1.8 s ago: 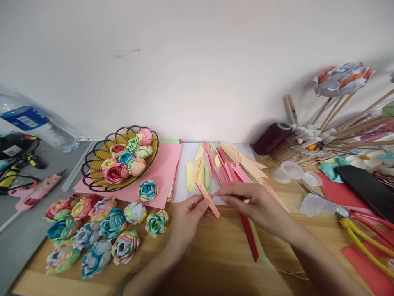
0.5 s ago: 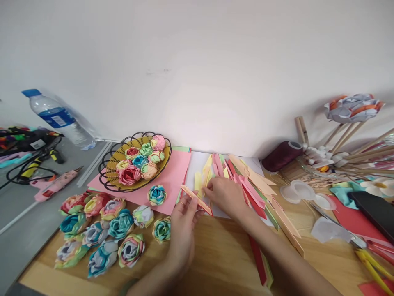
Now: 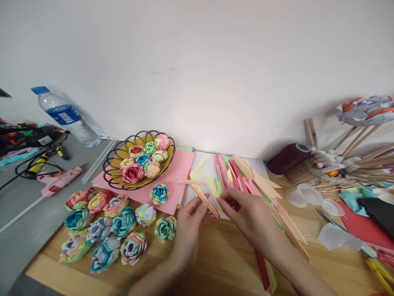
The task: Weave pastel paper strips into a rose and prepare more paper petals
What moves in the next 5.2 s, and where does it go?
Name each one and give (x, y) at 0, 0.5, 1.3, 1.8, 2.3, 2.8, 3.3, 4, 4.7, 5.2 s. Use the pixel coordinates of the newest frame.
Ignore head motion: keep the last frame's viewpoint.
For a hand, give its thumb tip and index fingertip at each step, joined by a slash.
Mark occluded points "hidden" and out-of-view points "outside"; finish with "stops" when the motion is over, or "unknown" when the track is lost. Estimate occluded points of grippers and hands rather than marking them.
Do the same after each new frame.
layered stack of folded paper petals: (206, 201) (205, 200) (197, 197) (198, 198) (213, 207) (215, 209) (219, 210) (220, 219) (224, 217) (222, 213)
folded yellow paper strip: (212, 187) (203, 195) (195, 194) (198, 196) hidden hidden hidden hidden hidden hidden
folded green paper strip: (219, 186) (219, 186) (219, 186) (220, 185) (211, 206) (214, 207) (217, 211) (216, 220) (224, 219) hidden
left hand: (209, 200)/(211, 194) (211, 202)/(213, 194) (198, 195)/(199, 190) (203, 197)/(205, 192) (218, 207)/(223, 205) (221, 210)/(225, 204) (227, 216)/(231, 215) (225, 215)/(233, 215) (234, 224)/(238, 230) (233, 224)/(237, 227)
right hand: (221, 198)/(220, 207) (219, 213)/(210, 215) (238, 198)/(234, 205) (226, 191)/(225, 199) (220, 208)/(223, 215) (229, 219)/(218, 219) (214, 225)/(207, 188) (220, 249)/(212, 192) (232, 210)/(226, 188) (225, 212)/(230, 210)

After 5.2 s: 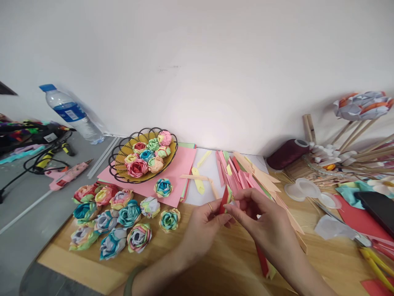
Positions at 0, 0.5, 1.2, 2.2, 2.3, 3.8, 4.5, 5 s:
layered stack of folded paper petals: (224, 202) (224, 203) (240, 209) (293, 256) stops
layered stack of folded paper petals: hidden hidden hidden (259, 202) (260, 197) (213, 196) (197, 187) (209, 191)
folded peach paper strip: (214, 188) (214, 188) (214, 188) (214, 188) (214, 188) hidden (219, 182) (208, 186)
left hand: (234, 213)/(238, 216) (231, 214)/(234, 216) (237, 217)/(236, 230) (241, 223)/(238, 234) (241, 222)/(237, 232) (217, 196)/(220, 194) (201, 185)/(201, 183) (212, 190)/(218, 196)
right hand: (227, 203)/(232, 201) (228, 197)/(226, 192) (237, 213)/(237, 222) (269, 216)/(269, 212) (269, 209)/(266, 209) (226, 216)/(214, 208) (225, 192)/(224, 198) (219, 209)/(208, 199)

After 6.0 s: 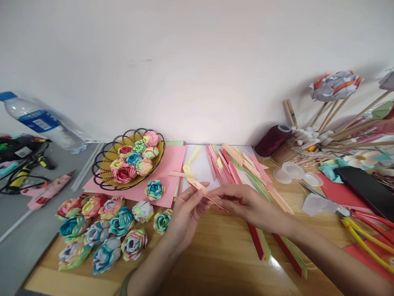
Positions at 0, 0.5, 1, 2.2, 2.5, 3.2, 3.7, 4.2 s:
layered stack of folded paper petals: (206, 195) (204, 194) (205, 200) (217, 205) (216, 205) (221, 217) (223, 215) (219, 208)
folded yellow paper strip: (193, 155) (193, 155) (193, 155) (214, 200) (214, 201) (223, 216) (222, 212) (218, 207)
left hand: (205, 189)/(206, 183) (203, 189)/(204, 187) (205, 190)/(207, 186) (217, 197)/(221, 188) (216, 198)/(220, 192) (220, 202)/(224, 201) (226, 208)/(230, 204) (223, 204)/(226, 198)
right hand: (215, 202)/(201, 198) (225, 206)/(214, 197) (200, 159)/(197, 158) (222, 204)/(209, 202) (224, 208)/(214, 210) (225, 246)/(201, 187) (233, 245)/(219, 184) (266, 189)/(264, 194)

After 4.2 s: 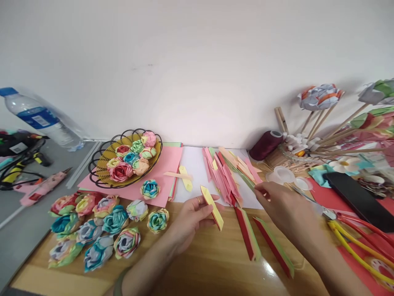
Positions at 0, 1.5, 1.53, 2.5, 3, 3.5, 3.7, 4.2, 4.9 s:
layered stack of folded paper petals: (212, 208) (210, 206) (210, 206) (221, 228) (239, 243) (263, 249) (275, 260) (314, 282) (314, 277)
folded green paper strip: (251, 184) (208, 203) (208, 203) (220, 229) hidden hidden hidden hidden hidden
left hand: (216, 204)/(219, 199) (210, 200)/(217, 192) (210, 200)/(218, 192) (226, 227)/(236, 226) (247, 250)/(249, 260) (267, 256)/(266, 274) (276, 260)/(281, 285) outside (287, 264)/(269, 274)
right hand: (257, 191)/(256, 196) (226, 227)/(212, 217) (226, 227)/(213, 218) (226, 211)/(216, 183) (247, 230)/(245, 225) (268, 249)/(260, 253) (284, 257)/(272, 259) (323, 291)/(295, 279) (314, 272)/outside

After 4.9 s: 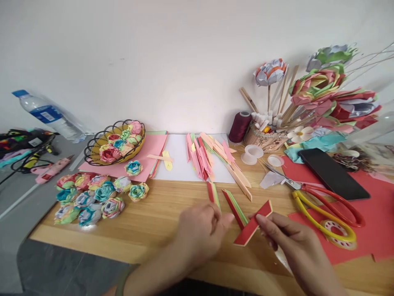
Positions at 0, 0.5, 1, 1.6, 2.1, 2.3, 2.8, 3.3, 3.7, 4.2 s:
layered stack of folded paper petals: (213, 195) (207, 188) (217, 207) (217, 199) (221, 203) (220, 198) (222, 196) (227, 197) (227, 202) (229, 201)
layered stack of folded paper petals: (254, 223) (249, 216) (230, 210) (223, 199) (225, 203) (223, 200) (226, 198) (230, 200) (230, 204) (232, 203)
left hand: (231, 213)/(222, 225) (207, 196)/(206, 198) (215, 202)/(213, 210) (222, 216)/(224, 214) (220, 214)/(222, 221) (218, 208)/(223, 218) (218, 205)/(222, 204) (223, 210)/(226, 196) (224, 213)/(235, 218) (223, 214)/(229, 213)
right hand: (251, 217)/(265, 243) (249, 210)/(261, 232) (227, 200)/(236, 219) (211, 203)/(224, 210) (214, 207)/(218, 208) (218, 199)/(221, 209) (225, 190)/(223, 203) (226, 189)/(225, 200) (230, 190)/(229, 203) (227, 192)/(229, 203)

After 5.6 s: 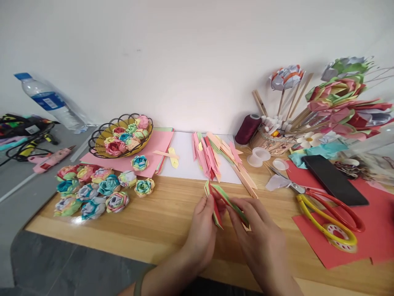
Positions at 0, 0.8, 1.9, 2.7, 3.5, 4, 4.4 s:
layered stack of folded paper petals: (230, 205) (208, 188) (216, 206) (214, 199) (212, 202) (213, 203) (205, 201)
layered stack of folded paper petals: (211, 203) (202, 189) (212, 207) (212, 199) (212, 205) (214, 207) (205, 208)
layered stack of folded paper petals: (215, 206) (205, 188) (215, 206) (214, 199) (212, 203) (214, 205) (205, 205)
left hand: (216, 192)/(222, 196) (212, 191)/(222, 191) (222, 193)/(227, 199) (225, 192)/(223, 202) (208, 208)/(217, 198) (203, 213)/(211, 197) (198, 208)/(198, 188)
right hand: (232, 207)/(229, 202) (217, 212)/(207, 197) (218, 232)/(216, 179) (214, 218)/(210, 176) (229, 212)/(212, 198) (229, 212)/(216, 200) (228, 212)/(216, 200)

